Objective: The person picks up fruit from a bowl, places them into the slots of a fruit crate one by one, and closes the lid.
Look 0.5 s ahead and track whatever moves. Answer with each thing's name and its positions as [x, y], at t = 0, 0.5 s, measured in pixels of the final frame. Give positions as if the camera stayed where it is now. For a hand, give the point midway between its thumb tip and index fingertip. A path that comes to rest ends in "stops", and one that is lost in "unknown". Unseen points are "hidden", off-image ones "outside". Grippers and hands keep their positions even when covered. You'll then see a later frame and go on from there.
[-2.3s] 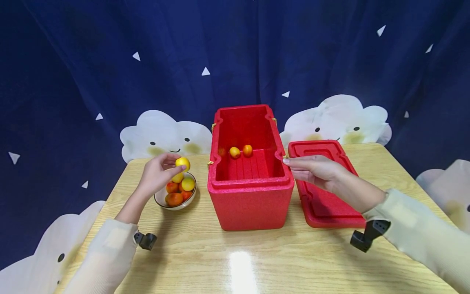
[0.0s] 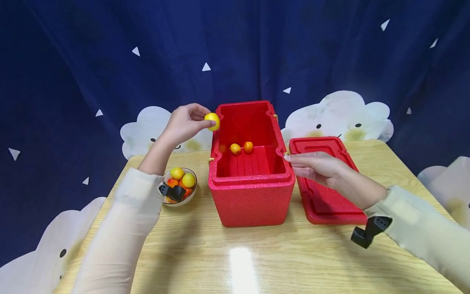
yellow-orange citrus fruit: [212, 122] [229, 106]
left hand: [213, 119] [230, 104]

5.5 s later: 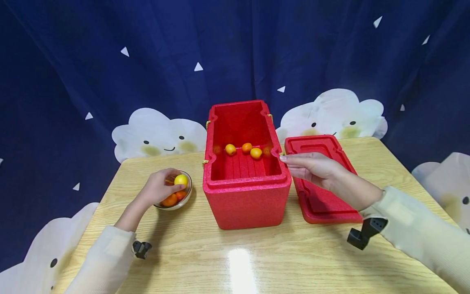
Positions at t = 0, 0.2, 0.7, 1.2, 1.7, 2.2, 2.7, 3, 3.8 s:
yellow citrus fruit: [181, 181] [181, 179] [183, 177] [184, 171] [187, 161] [187, 150] [190, 141] [196, 135] [219, 116]
left hand: [185, 180] [186, 179] [186, 176] [188, 170] [191, 160] [191, 149] [194, 141] [200, 134] [223, 116]

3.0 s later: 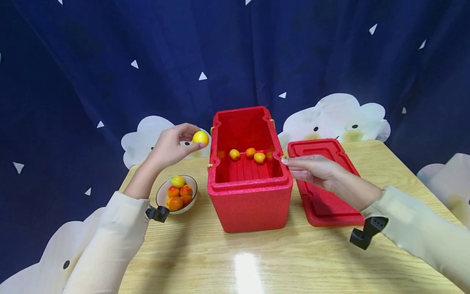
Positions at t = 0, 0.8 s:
yellow citrus fruit: [201, 139] [223, 121]
left hand: [204, 139] [226, 121]

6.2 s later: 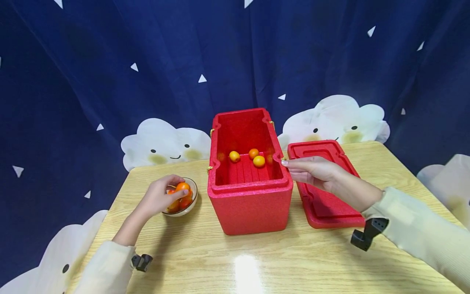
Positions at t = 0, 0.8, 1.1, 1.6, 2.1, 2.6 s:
orange tangerine: [183, 189] [192, 167] [194, 158] [201, 143] [218, 126] [236, 110]
left hand: [188, 187] [198, 165] [200, 157] [207, 141] [224, 125] [241, 109]

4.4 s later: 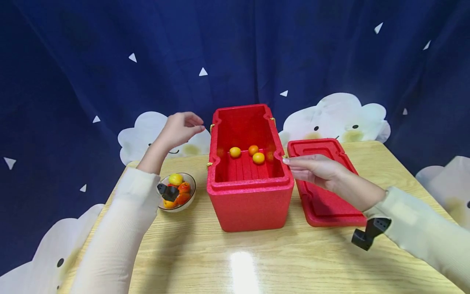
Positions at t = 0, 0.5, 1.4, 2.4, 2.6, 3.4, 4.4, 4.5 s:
yellow citrus fruit: [175, 180] [175, 180] [177, 179] [174, 175] [174, 173] [174, 168] [186, 151] [187, 150]
left hand: [204, 127] [182, 162] [180, 178] [178, 173] [178, 172] [178, 165] [190, 151] [191, 149]

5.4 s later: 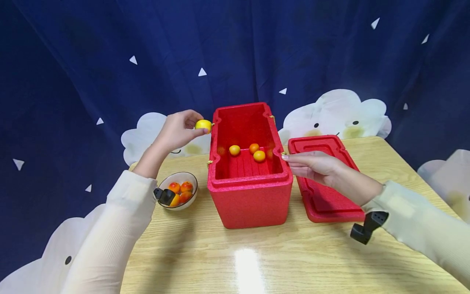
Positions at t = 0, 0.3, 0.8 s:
yellow citrus fruit: [203, 127] [212, 116] [229, 99]
left hand: [207, 126] [215, 116] [232, 98]

